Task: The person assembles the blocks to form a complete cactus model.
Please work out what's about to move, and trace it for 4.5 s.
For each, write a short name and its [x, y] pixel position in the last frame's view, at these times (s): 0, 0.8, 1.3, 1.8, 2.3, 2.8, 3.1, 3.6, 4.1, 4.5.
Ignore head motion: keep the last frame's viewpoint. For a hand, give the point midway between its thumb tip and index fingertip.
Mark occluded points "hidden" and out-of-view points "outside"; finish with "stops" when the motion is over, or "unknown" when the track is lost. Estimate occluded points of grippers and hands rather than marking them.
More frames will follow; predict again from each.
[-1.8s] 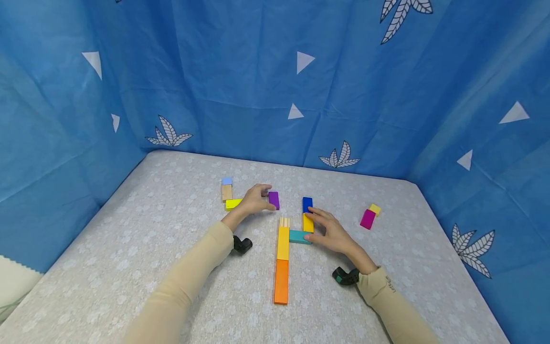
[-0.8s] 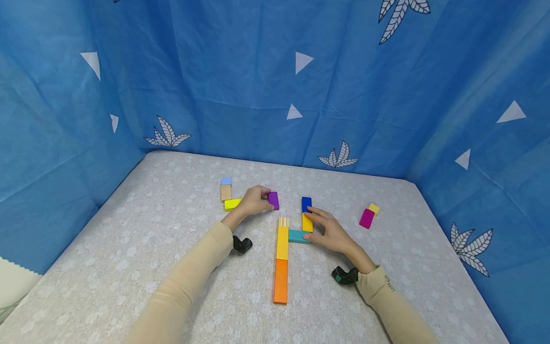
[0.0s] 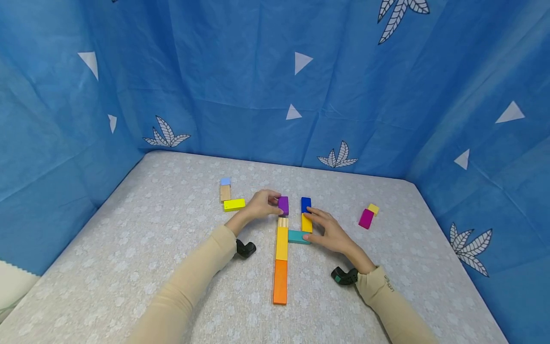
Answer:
left hand: [281, 204] [281, 208] [282, 208] [282, 209] [282, 206] [284, 214] [285, 231] unknown

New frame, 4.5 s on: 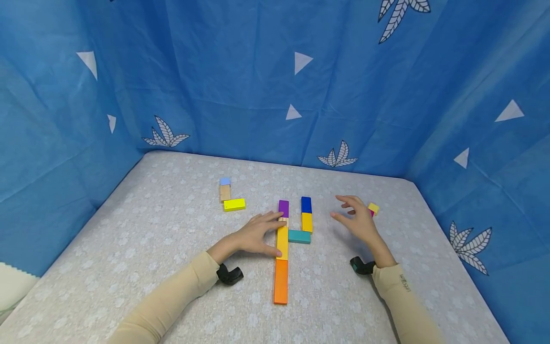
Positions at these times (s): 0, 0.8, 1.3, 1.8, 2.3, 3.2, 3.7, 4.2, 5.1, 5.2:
magenta rectangular block: [372, 214] [372, 214] [366, 217] [366, 217] [364, 217] [349, 207] [328, 192] [307, 185] [287, 191] [287, 192]
right hand: [335, 205] [372, 213] [370, 215] [369, 218] [369, 219] [354, 207] [332, 192] [309, 185] [287, 189] [287, 190]

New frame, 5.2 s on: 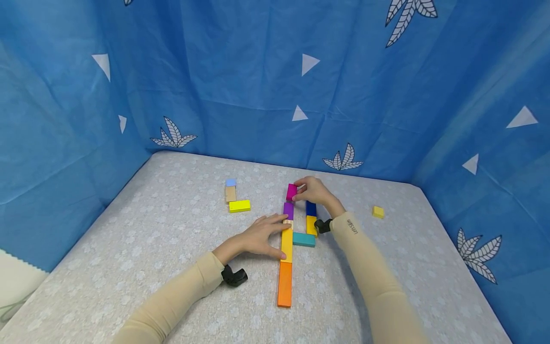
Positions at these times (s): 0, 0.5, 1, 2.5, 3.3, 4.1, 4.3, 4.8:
right hand: [292, 192] [291, 195] [291, 195] [310, 196] [366, 197] [387, 206] [385, 210] [385, 213]

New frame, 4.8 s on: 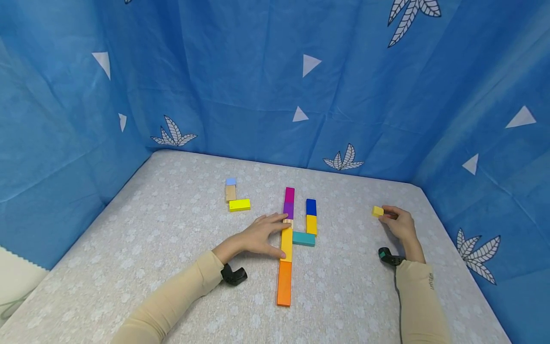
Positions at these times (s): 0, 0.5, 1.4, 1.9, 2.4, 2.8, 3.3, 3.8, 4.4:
small pale yellow cube: [378, 211] [377, 211] [352, 195] [327, 181] [307, 176] [295, 177] [292, 182] stops
right hand: [385, 213] [384, 213] [359, 196] [332, 183] [310, 176] [299, 177] [295, 182] stops

